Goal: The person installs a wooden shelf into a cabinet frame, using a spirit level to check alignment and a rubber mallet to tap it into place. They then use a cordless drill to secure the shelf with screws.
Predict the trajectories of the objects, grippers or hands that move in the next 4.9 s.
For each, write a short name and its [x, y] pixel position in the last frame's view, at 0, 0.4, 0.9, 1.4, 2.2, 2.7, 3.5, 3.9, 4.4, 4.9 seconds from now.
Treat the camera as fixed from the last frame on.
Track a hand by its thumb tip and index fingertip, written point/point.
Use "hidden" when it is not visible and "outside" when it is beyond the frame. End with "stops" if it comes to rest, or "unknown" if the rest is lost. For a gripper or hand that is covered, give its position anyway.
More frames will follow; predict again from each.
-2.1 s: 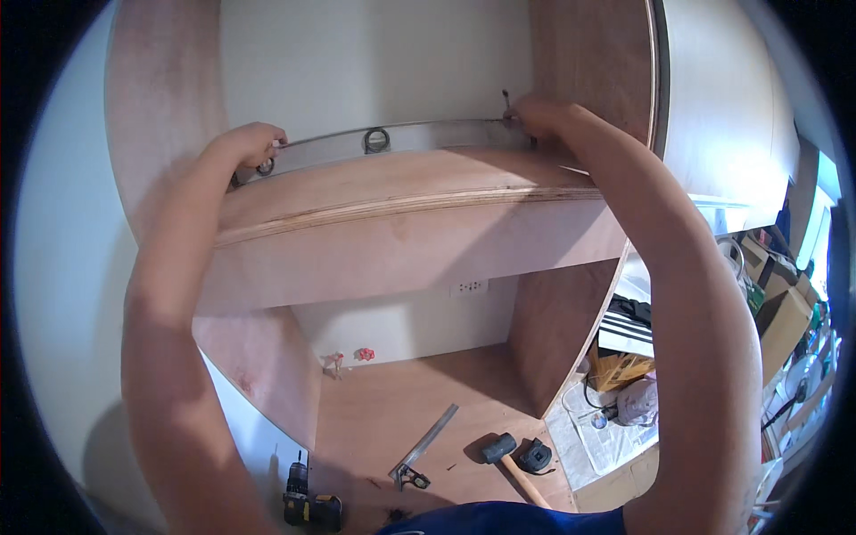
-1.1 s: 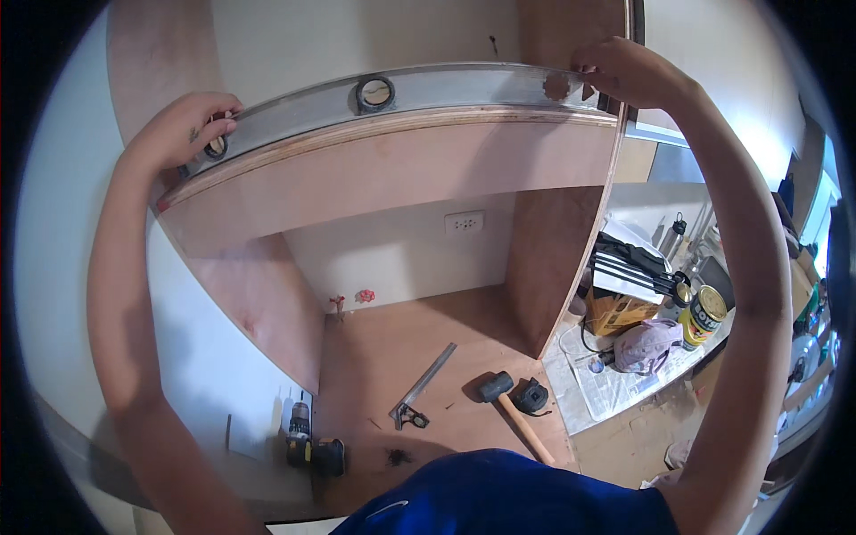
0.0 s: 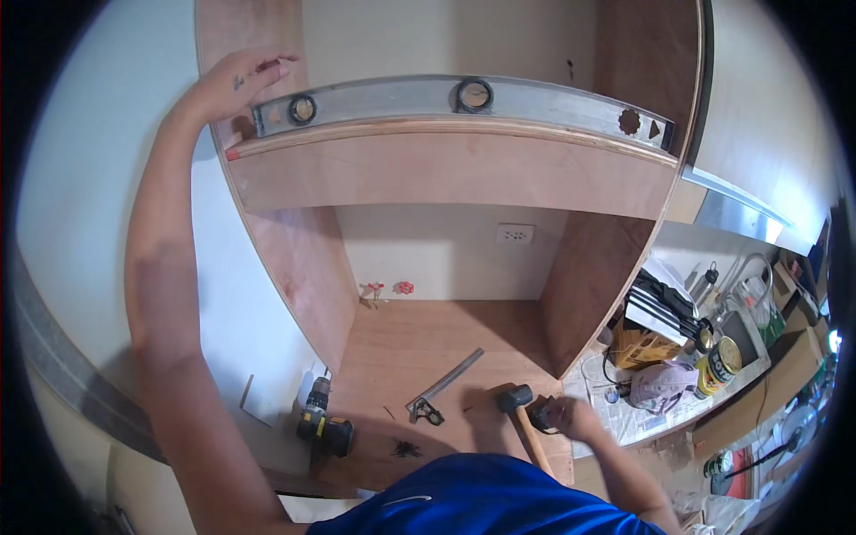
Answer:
silver Stanley spirit level: [472, 95] [472, 95] [472, 95] [472, 95] [454, 87] [416, 32] [406, 87] [458, 54] [469, 88] [473, 97]
rubber mallet with wooden handle: [526, 427] [522, 418] [521, 418] [522, 420] [585, 378] [693, 145] [691, 110] [621, 351] [529, 439] [530, 436]
left hand: [290, 71]/[298, 58] [312, 25]/[313, 21] [280, 50]/[278, 38] [283, 61]/[285, 39] [380, 74]/[366, 79] [340, 41]/[312, 55] [341, 79]/[309, 83] [370, 47]/[347, 57] [389, 72]/[367, 77] [396, 84]/[373, 90]
right hand: [550, 416]/[554, 408] [532, 452]/[542, 441] [529, 453]/[540, 442] [518, 452]/[534, 441] [598, 413]/[598, 411] [719, 160]/[707, 147] [721, 132]/[709, 124] [630, 379]/[621, 384] [532, 462]/[534, 442] [533, 454]/[539, 432]

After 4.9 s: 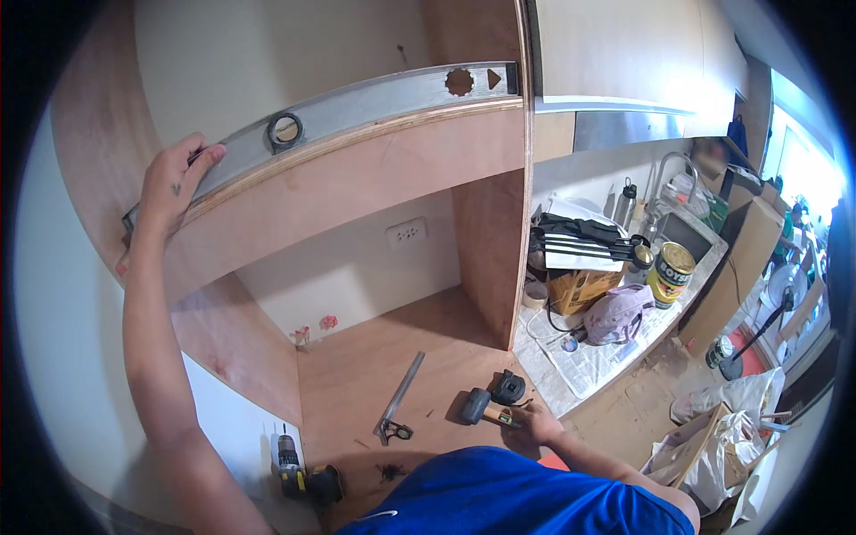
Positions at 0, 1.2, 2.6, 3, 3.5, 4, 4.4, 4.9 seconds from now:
left hand: [218, 149]/[204, 162] [161, 191]/[155, 185] [126, 210]/[131, 211] [125, 211]/[132, 209] [124, 213]/[130, 208] [150, 214]/[144, 200] [141, 230]/[134, 193] [172, 206]/[154, 177]
right hand: [514, 429]/[511, 407] [500, 67]/[481, 45] [509, 67]/[493, 51] [518, 67]/[499, 48] [505, 71]/[493, 50] [454, 84]/[449, 68] [467, 96]/[463, 66] [436, 89]/[444, 55]

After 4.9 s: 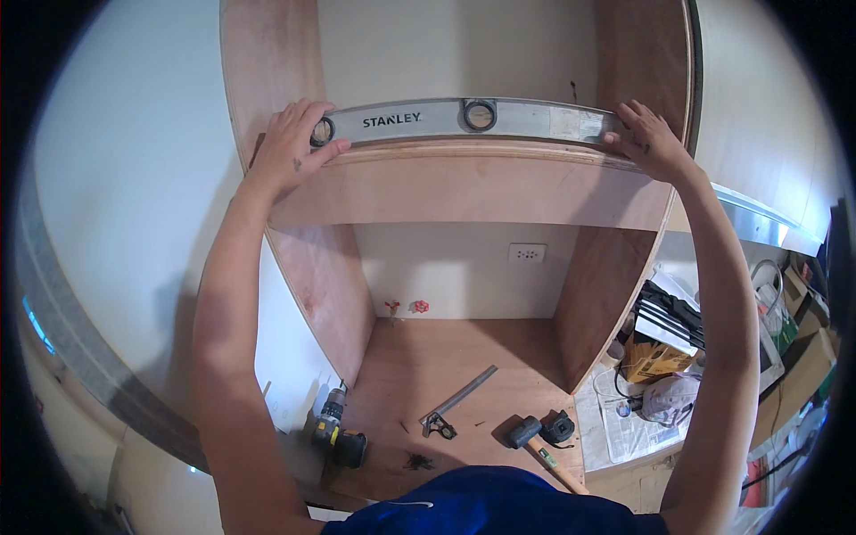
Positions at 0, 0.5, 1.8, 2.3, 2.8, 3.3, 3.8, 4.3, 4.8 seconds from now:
silver Stanley spirit level: [479, 116] [482, 121] [480, 120] [480, 120] [480, 120] [480, 120] [480, 120] [489, 116] [458, 86]
left hand: [345, 141]/[332, 107] [338, 131]/[333, 97] [267, 99]/[256, 72] [283, 72]/[271, 45] [265, 74]/[254, 51] [461, 107]/[452, 82] [473, 70]/[467, 68] [527, 125]/[507, 105] [476, 84]/[469, 81]
right hand: [611, 139]/[621, 111] [617, 135]/[618, 99] [717, 139]/[703, 128] [674, 261]/[676, 253] [557, 432]/[564, 416] [548, 459]/[555, 440] [544, 469]/[552, 458] [548, 467]/[559, 457] [544, 472]/[549, 459]

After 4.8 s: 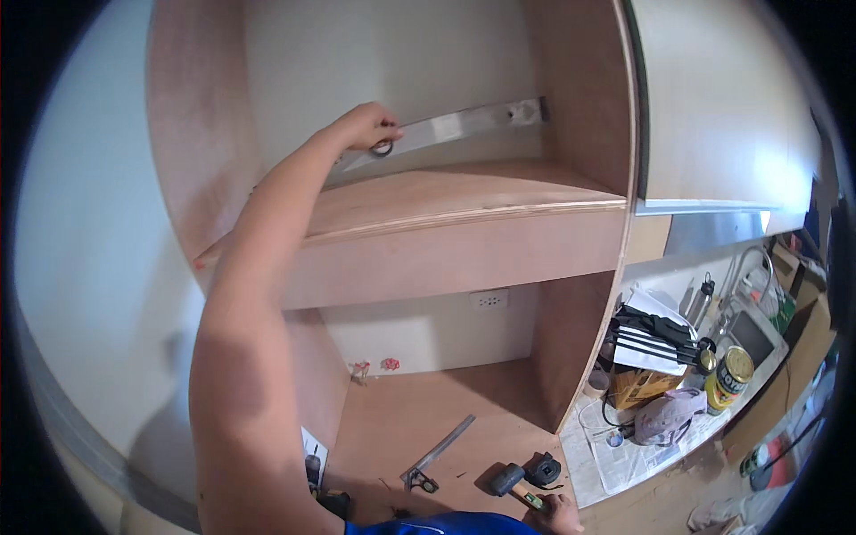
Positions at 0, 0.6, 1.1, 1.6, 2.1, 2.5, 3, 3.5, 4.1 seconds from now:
silver Stanley spirit level: [383, 143] [400, 165] [401, 165] [401, 165] [401, 165] [401, 165] [401, 162] [309, 60] [457, 503]
left hand: [402, 136]/[397, 133] [417, 158]/[412, 152] [400, 91]/[387, 90] [356, 129]/[351, 122] [362, 142]/[359, 127] [382, 155]/[386, 130] [399, 172]/[402, 154] [322, 27]/[321, 18] [457, 511]/[463, 492]

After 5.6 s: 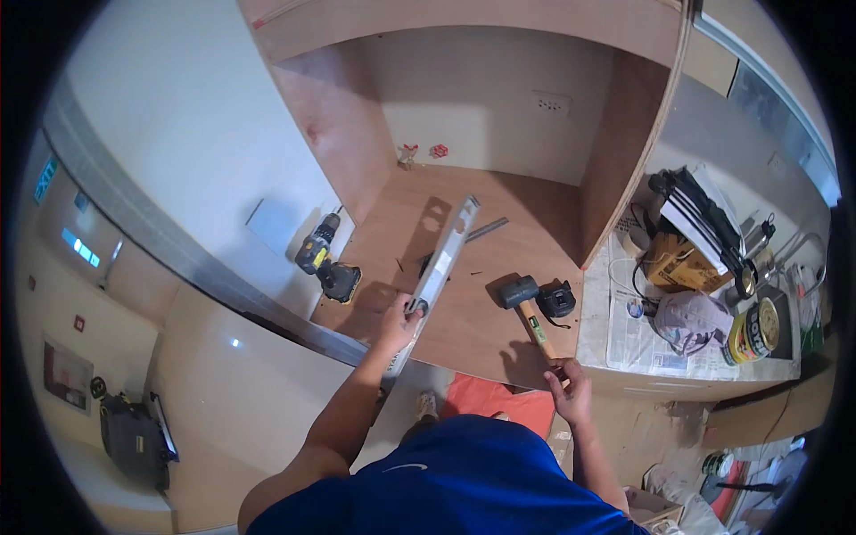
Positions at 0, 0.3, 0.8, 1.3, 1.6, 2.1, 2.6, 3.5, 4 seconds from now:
silver Stanley spirit level: [419, 305] [395, 303] [427, 285] [426, 287] [410, 288] [393, 275] [387, 261] [385, 231] [385, 231]
left hand: [419, 310]/[411, 301] [399, 305]/[386, 297] [428, 288]/[418, 281] [426, 290]/[419, 281] [410, 294]/[401, 288] [392, 280]/[382, 275] [385, 262]/[374, 255] [380, 283]/[373, 259] [128, 285]/[116, 257]
right hand: [548, 376]/[553, 368] [564, 376]/[568, 370] [566, 368]/[569, 364] [567, 367]/[568, 366] [564, 375]/[565, 370] [560, 378]/[562, 367] [564, 370]/[570, 366] [360, 277]/[369, 247] [312, 273]/[326, 251]

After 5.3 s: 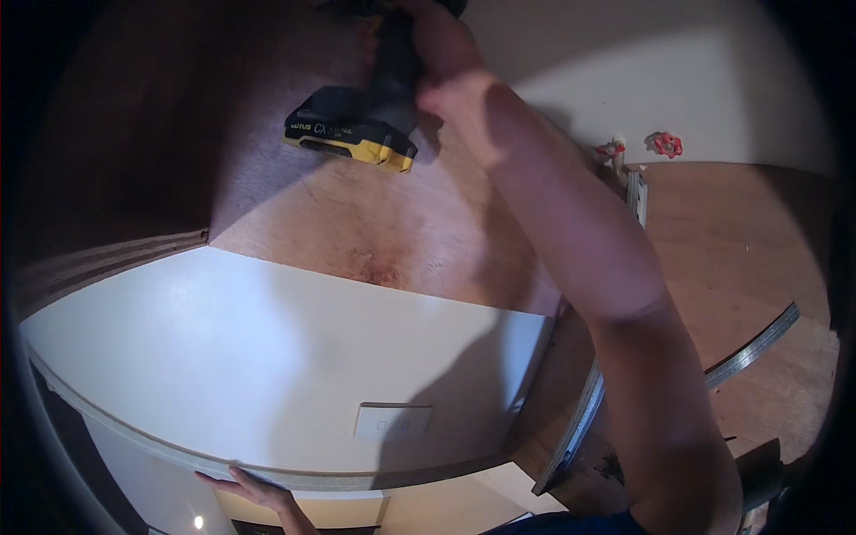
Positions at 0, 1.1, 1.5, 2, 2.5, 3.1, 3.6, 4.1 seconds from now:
black and yellow cordless drill: [385, 74] [396, 66] [393, 61] [395, 49] [390, 49] [402, 48] [402, 42] [410, 44]
right hand: outside/[384, 18] outside/[378, 15] outside/[384, 12] outside/[376, 9] outside/[378, 10] outside/[392, 18] outside/[390, 1] outside

